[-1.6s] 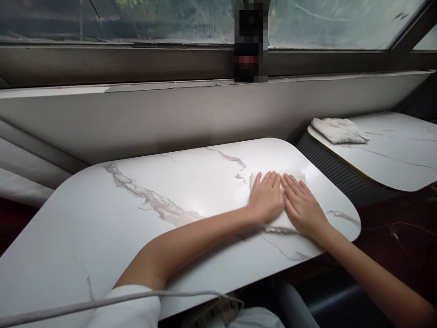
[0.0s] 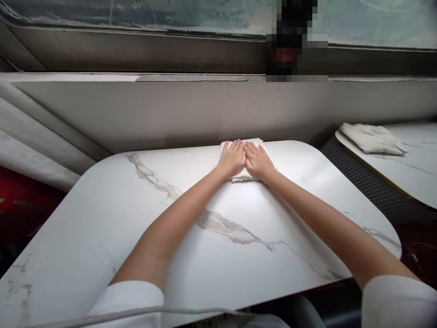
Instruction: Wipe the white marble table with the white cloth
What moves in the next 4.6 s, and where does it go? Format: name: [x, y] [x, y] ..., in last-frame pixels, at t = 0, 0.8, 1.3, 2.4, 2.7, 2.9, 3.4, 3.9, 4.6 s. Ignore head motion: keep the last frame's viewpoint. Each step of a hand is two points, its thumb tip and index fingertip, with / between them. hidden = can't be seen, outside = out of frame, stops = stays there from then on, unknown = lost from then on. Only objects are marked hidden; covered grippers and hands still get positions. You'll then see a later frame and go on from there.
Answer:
white folded cloth: [243, 161] [237, 263] [206, 178] [175, 206] [172, 166] [172, 167] [143, 303] [126, 186] [94, 224]
left hand: [244, 153]/[243, 144] [238, 254]/[238, 221] [202, 164]/[203, 153] [168, 193]/[170, 176] [167, 154]/[169, 145] [166, 157]/[169, 146] [141, 274]/[151, 235] [127, 174]/[133, 159] [86, 208]/[102, 189]
right hand: [246, 158]/[244, 146] [238, 264]/[228, 227] [203, 173]/[203, 156] [166, 205]/[166, 181] [166, 161]/[168, 147] [165, 163]/[168, 148] [136, 304]/[135, 252] [125, 178]/[131, 159] [83, 219]/[95, 191]

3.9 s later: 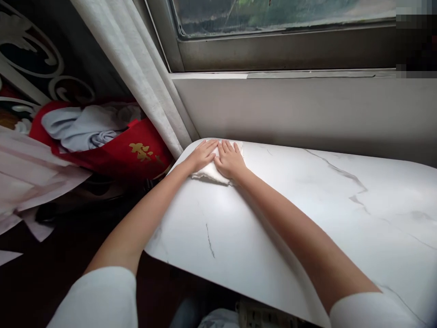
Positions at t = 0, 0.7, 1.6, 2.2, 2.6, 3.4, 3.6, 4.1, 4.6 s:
white folded cloth: [212, 164] [193, 185] [226, 155] [262, 257] [266, 224] [282, 187] [303, 239] [297, 195] [302, 173]
left hand: [214, 154]/[219, 144] [193, 172]/[199, 161] [223, 145]/[226, 138] [257, 236]/[255, 208] [265, 207]/[265, 186] [284, 177]/[282, 161] [304, 226]/[297, 197] [302, 178]/[298, 165] [307, 158]/[302, 150]
right hand: [216, 157]/[220, 143] [191, 179]/[198, 161] [227, 147]/[226, 137] [260, 245]/[251, 211] [268, 212]/[261, 187] [287, 181]/[284, 163] [307, 233]/[297, 201] [300, 184]/[296, 167] [308, 166]/[303, 153]

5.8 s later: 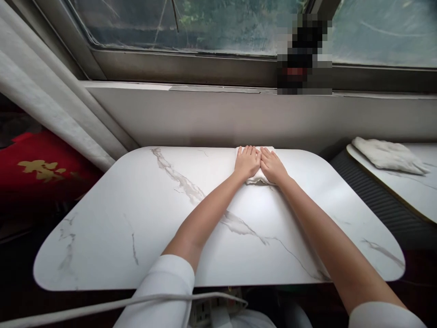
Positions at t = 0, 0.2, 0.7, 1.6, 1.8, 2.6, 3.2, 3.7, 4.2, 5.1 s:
white folded cloth: [258, 167] [270, 191] [302, 219] [344, 226] [356, 242] [317, 174] [316, 232] [268, 163] [272, 206] [232, 161]
left hand: [259, 153]/[255, 148] [273, 175]/[266, 165] [309, 206]/[301, 189] [362, 219]/[339, 195] [380, 239]/[357, 210] [326, 166]/[314, 156] [329, 217]/[319, 201] [269, 151]/[269, 146] [281, 189]/[277, 178] [233, 146]/[233, 143]
right hand: [261, 160]/[257, 151] [270, 182]/[265, 168] [303, 206]/[298, 189] [352, 222]/[341, 197] [367, 237]/[358, 210] [320, 167]/[314, 157] [321, 223]/[318, 198] [270, 157]/[269, 147] [274, 199]/[275, 180] [233, 153]/[235, 143]

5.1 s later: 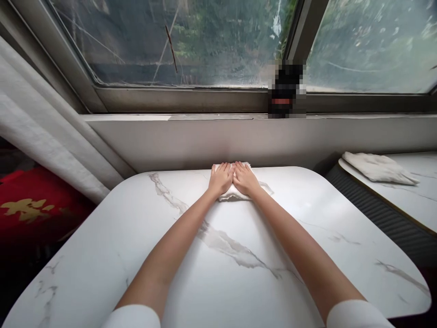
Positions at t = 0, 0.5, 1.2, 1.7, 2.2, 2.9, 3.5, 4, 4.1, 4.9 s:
white folded cloth: [232, 182] [230, 261] [202, 183] [181, 267] [164, 211] [121, 259] [144, 191] [155, 225] [156, 254] [203, 181]
left hand: [232, 168]/[231, 164] [228, 236]/[231, 215] [201, 173]/[203, 166] [181, 244]/[189, 221] [161, 197]/[168, 185] [122, 236]/[137, 214] [143, 181]/[150, 173] [152, 209]/[159, 194] [154, 234]/[161, 212] [202, 170]/[204, 162]
right hand: [232, 174]/[233, 164] [235, 243]/[230, 218] [203, 177]/[204, 166] [183, 262]/[184, 229] [162, 208]/[164, 189] [113, 257]/[126, 223] [140, 191]/[146, 175] [151, 222]/[155, 200] [155, 252]/[156, 222] [205, 174]/[205, 165]

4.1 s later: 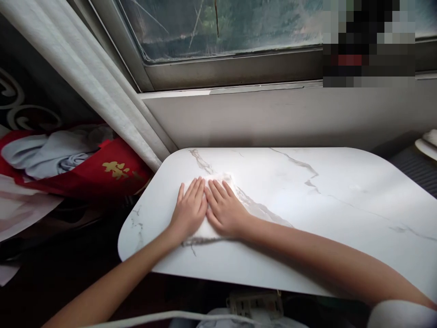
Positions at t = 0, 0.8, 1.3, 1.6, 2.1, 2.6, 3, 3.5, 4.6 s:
white folded cloth: [206, 213] [239, 158] [280, 225] [291, 210] [283, 158] [366, 265] [322, 178] [334, 181] [366, 169]
left hand: [203, 198]/[207, 181] [239, 147]/[239, 139] [279, 209]/[279, 188] [290, 195]/[289, 180] [284, 150]/[282, 141] [374, 257]/[362, 224] [327, 168]/[326, 157] [339, 168]/[335, 156] [371, 159]/[365, 148]
right hand: [207, 211]/[204, 188] [242, 151]/[241, 142] [285, 218]/[275, 193] [296, 199]/[290, 180] [289, 153]/[287, 144] [374, 260]/[370, 224] [331, 168]/[326, 156] [344, 169]/[335, 157] [373, 160]/[365, 149]

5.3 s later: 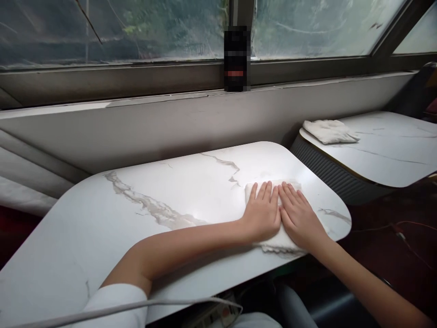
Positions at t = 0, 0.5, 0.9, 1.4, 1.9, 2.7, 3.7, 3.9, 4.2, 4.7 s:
white folded cloth: [277, 218] [241, 159] [251, 212] [215, 195] [201, 169] [167, 206] [98, 292] [111, 231] [118, 187] [53, 263]
left hand: [280, 207]/[277, 188] [240, 152]/[238, 144] [252, 202]/[250, 183] [212, 179]/[212, 168] [199, 158]/[199, 151] [162, 188]/[168, 177] [96, 258]/[118, 230] [106, 210]/[121, 195] [112, 173]/[122, 166] [47, 240]/[72, 217]
right hand: [282, 206]/[277, 183] [243, 152]/[239, 143] [254, 202]/[250, 185] [214, 185]/[213, 170] [202, 163]/[201, 152] [164, 194]/[164, 178] [101, 276]/[107, 234] [106, 213]/[114, 196] [111, 178]/[117, 166] [38, 255]/[57, 223]

